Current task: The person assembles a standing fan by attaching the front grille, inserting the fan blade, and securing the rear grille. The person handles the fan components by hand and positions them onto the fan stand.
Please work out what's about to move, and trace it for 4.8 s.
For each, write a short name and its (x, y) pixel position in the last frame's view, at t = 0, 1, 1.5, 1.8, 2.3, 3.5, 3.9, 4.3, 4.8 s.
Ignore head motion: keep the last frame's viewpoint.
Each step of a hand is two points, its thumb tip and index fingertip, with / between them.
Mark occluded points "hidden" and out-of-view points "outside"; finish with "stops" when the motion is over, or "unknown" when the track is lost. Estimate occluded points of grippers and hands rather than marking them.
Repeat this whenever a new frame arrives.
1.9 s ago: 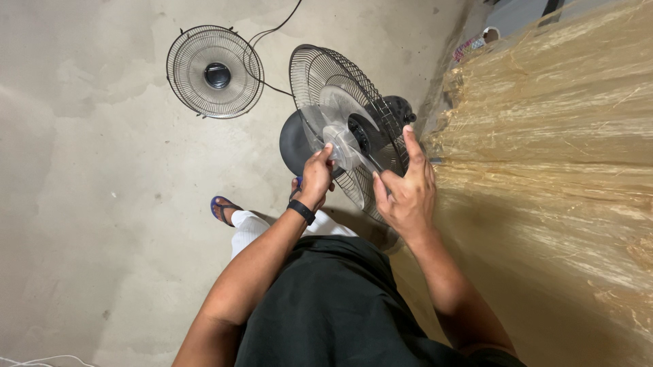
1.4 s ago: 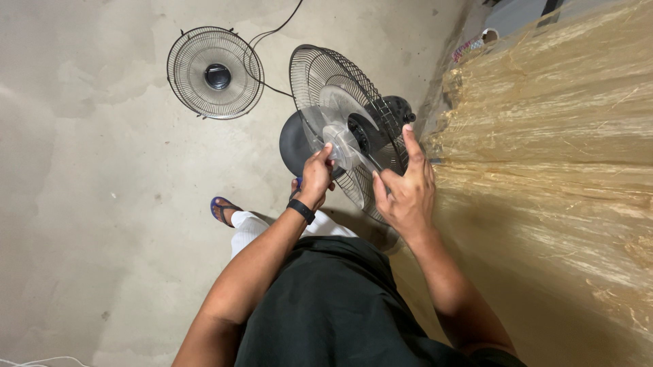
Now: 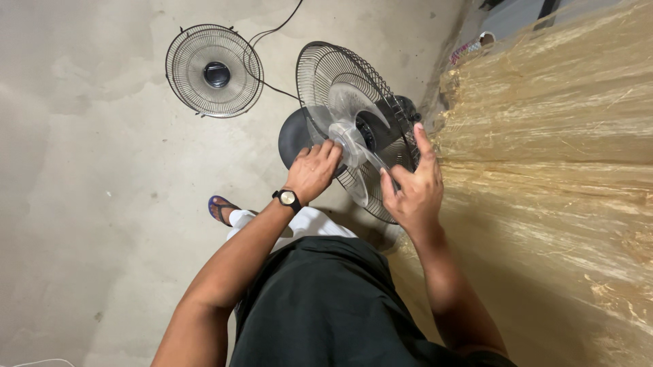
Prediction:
black standing fan with rear grille and clear blade: (359, 131) (360, 131) (360, 131) (364, 132) (369, 145) (396, 217) stops
pale plastic blade cap nut: (338, 149) (340, 149) (341, 148) (344, 148) (357, 266) stops
left hand: (334, 162)/(336, 149) (337, 163)/(337, 155) (336, 163)/(338, 155) (342, 160)/(341, 151) (290, 184)/(287, 164) (148, 265)/(145, 267) (157, 256)/(154, 259) (176, 258)/(173, 261) (174, 238)/(174, 242)
right hand: (386, 173)/(396, 176) (385, 172)/(395, 177) (387, 173)/(397, 178) (391, 173)/(400, 175) (400, 179)/(411, 172) (193, 251)/(201, 247) (186, 234)/(191, 233) (192, 202)/(197, 199) (210, 190)/(213, 178)

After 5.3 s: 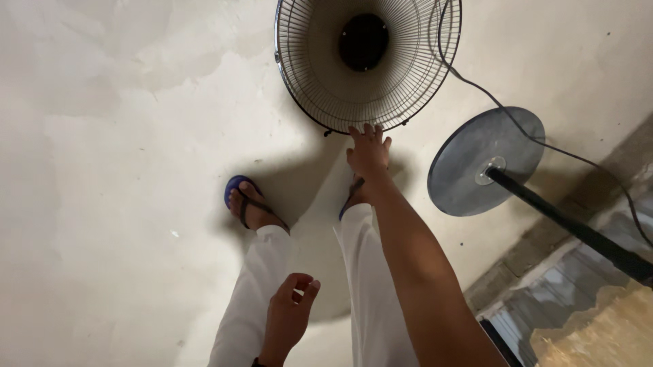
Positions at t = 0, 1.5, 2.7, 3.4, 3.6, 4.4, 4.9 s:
round wire front grille: (366, 46) hidden hidden hidden hidden outside outside
left hand: (317, 283)/(311, 282) (318, 301)/(309, 301) outside outside outside outside outside
right hand: (350, 152)/(353, 127) (426, 134)/(421, 128) outside outside outside outside outside

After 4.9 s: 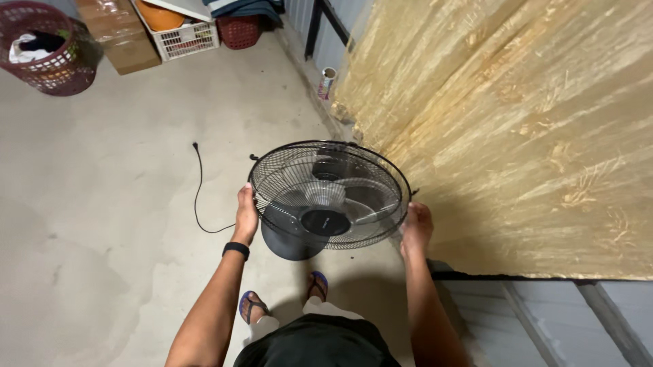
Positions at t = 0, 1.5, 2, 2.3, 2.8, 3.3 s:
round wire front grille: (329, 200) (319, 206) stops
black standing fan with rear grille and clear blade: (329, 181) (344, 193) (345, 193) (349, 195) (356, 197) (358, 197)
left hand: (246, 186)/(251, 187) (241, 182)/(241, 181) stops
right hand: (412, 206)/(412, 206) (398, 223)/(398, 220) (397, 228)/(398, 225) stops

